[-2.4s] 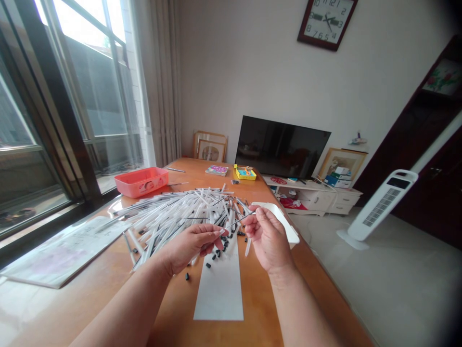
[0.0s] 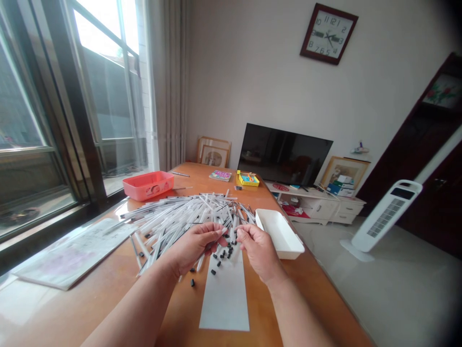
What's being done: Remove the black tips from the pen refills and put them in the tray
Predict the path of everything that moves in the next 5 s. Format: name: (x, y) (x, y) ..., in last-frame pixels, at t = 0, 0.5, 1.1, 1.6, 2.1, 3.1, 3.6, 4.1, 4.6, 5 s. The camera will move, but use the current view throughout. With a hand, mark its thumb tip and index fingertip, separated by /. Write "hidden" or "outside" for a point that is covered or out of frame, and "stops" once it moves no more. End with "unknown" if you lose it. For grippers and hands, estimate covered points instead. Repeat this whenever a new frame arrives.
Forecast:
translucent white pen barrel: (224, 234) (228, 238) (228, 240) (228, 242) (230, 243) (235, 245) (234, 243) (236, 239) stops
left hand: (226, 231)/(227, 236) (229, 236)/(230, 244) (229, 240)/(231, 246) (232, 246)/(230, 249) (233, 245)/(231, 248) (239, 248)/(233, 254) (238, 245)/(231, 251) (237, 246)/(230, 250) (237, 246)/(231, 252) (236, 242)/(235, 255)
right hand: (239, 231)/(235, 234) (238, 231)/(233, 233) (236, 236)/(232, 239) (236, 239)/(239, 249) (238, 234)/(240, 247) unknown

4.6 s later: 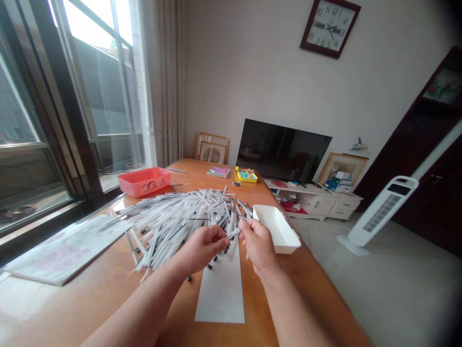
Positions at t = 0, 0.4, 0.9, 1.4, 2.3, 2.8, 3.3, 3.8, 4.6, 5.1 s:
translucent white pen barrel: (232, 234) (234, 234) (235, 234) (236, 230) (242, 231) (240, 234) (243, 232) (244, 232) (238, 226) (229, 224)
left hand: (232, 241)/(227, 247) (232, 237)/(230, 250) (230, 242)/(224, 249) (217, 223)/(216, 227) (194, 233)/(198, 234) (181, 252)/(182, 257) (172, 270)/(170, 274) (164, 274)/(160, 281) (219, 235)/(218, 235) (215, 224)/(214, 225)
right hand: (243, 220)/(243, 233) (247, 218)/(246, 229) (246, 218)/(246, 229) (252, 215)/(247, 223) (259, 213)/(254, 223) (258, 214)/(253, 224) (261, 214)/(256, 225) (262, 213)/(258, 224) (265, 211)/(258, 219) (248, 220)/(247, 224)

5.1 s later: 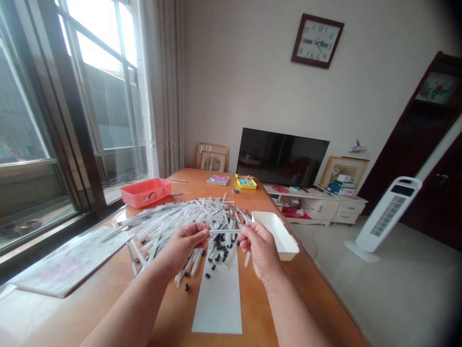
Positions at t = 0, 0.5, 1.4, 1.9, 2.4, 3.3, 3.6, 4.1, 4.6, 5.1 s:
translucent white pen barrel: (226, 231) (213, 239) (211, 236) (256, 212) (267, 235) stops
left hand: (211, 232)/(211, 233) (206, 224)/(207, 223) (202, 222)/(203, 220) (199, 219)/(197, 216) (199, 220)/(198, 220) (197, 219)/(198, 221) (196, 220)/(198, 221) (198, 219)/(198, 221) (200, 242)/(201, 242) (194, 240)/(194, 242)
right hand: (244, 227)/(244, 231) (218, 242)/(215, 244) (223, 237)/(219, 245) (265, 222)/(264, 227) (277, 234)/(276, 234) (277, 237)/(274, 234) (273, 239)/(270, 240) (268, 227)/(265, 222) (246, 233)/(242, 234) (247, 233)/(242, 234)

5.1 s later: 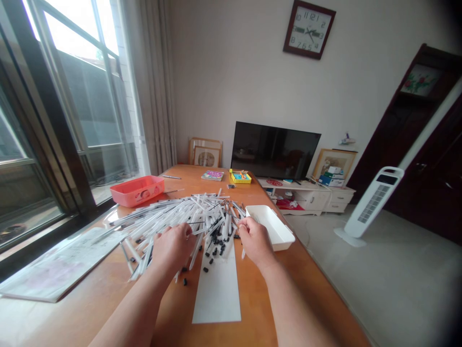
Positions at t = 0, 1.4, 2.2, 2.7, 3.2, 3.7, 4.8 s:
translucent white pen barrel: (193, 234) (223, 233) (238, 238) (237, 239) (233, 236) (213, 242) (221, 241)
thin black-ink pen refill: hidden hidden hidden hidden (212, 226) (207, 214) hidden
left hand: (190, 236)/(190, 239) (213, 233)/(216, 236) (209, 243)/(207, 246) (208, 242)/(207, 248) (211, 230)/(210, 234) (210, 223)/(208, 225) (209, 222)/(211, 223)
right hand: (243, 226)/(238, 228) (236, 221)/(231, 227) (239, 220)/(242, 230) (239, 220)/(241, 230) (229, 228)/(232, 237) (210, 247)/(214, 254) (219, 234)/(217, 240)

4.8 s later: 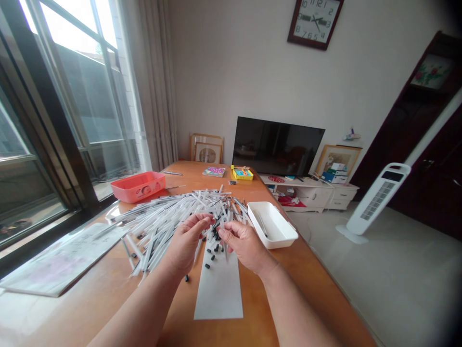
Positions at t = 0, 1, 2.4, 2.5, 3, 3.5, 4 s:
translucent white pen barrel: (222, 238) (233, 238) (219, 233) (219, 233) (216, 234) stops
left hand: (211, 219)/(212, 219) (213, 247)/(213, 248) (211, 223)/(211, 220) (209, 222)/(211, 220) (209, 223)/(207, 216) (208, 220)/(208, 228) (206, 220)/(210, 222)
right hand: (220, 231)/(218, 237) (230, 231)/(229, 228) (222, 238)/(222, 244) (222, 238)/(222, 244) (219, 238)/(219, 247) (217, 237)/(218, 247) (216, 235)/(216, 246)

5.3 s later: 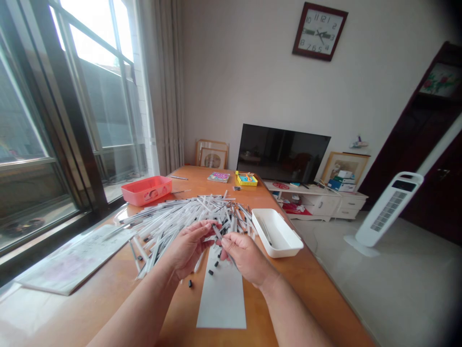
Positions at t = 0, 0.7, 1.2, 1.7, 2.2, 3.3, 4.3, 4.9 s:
translucent white pen barrel: (224, 246) (226, 251) (227, 252) (229, 253) (244, 244) (252, 235) stops
left hand: (212, 225)/(217, 225) (212, 226)/(213, 227) (214, 225)/(216, 227) (214, 226)/(219, 228) (212, 224)/(214, 227) (195, 236)/(200, 235) (220, 244)/(225, 244) (220, 244)/(223, 244)
right hand: (222, 238)/(223, 254) (223, 242)/(219, 251) (224, 240)/(217, 249) (225, 239)/(217, 248) (242, 225)/(237, 229) (252, 219)/(251, 228) (251, 219)/(248, 225) (250, 219)/(248, 226)

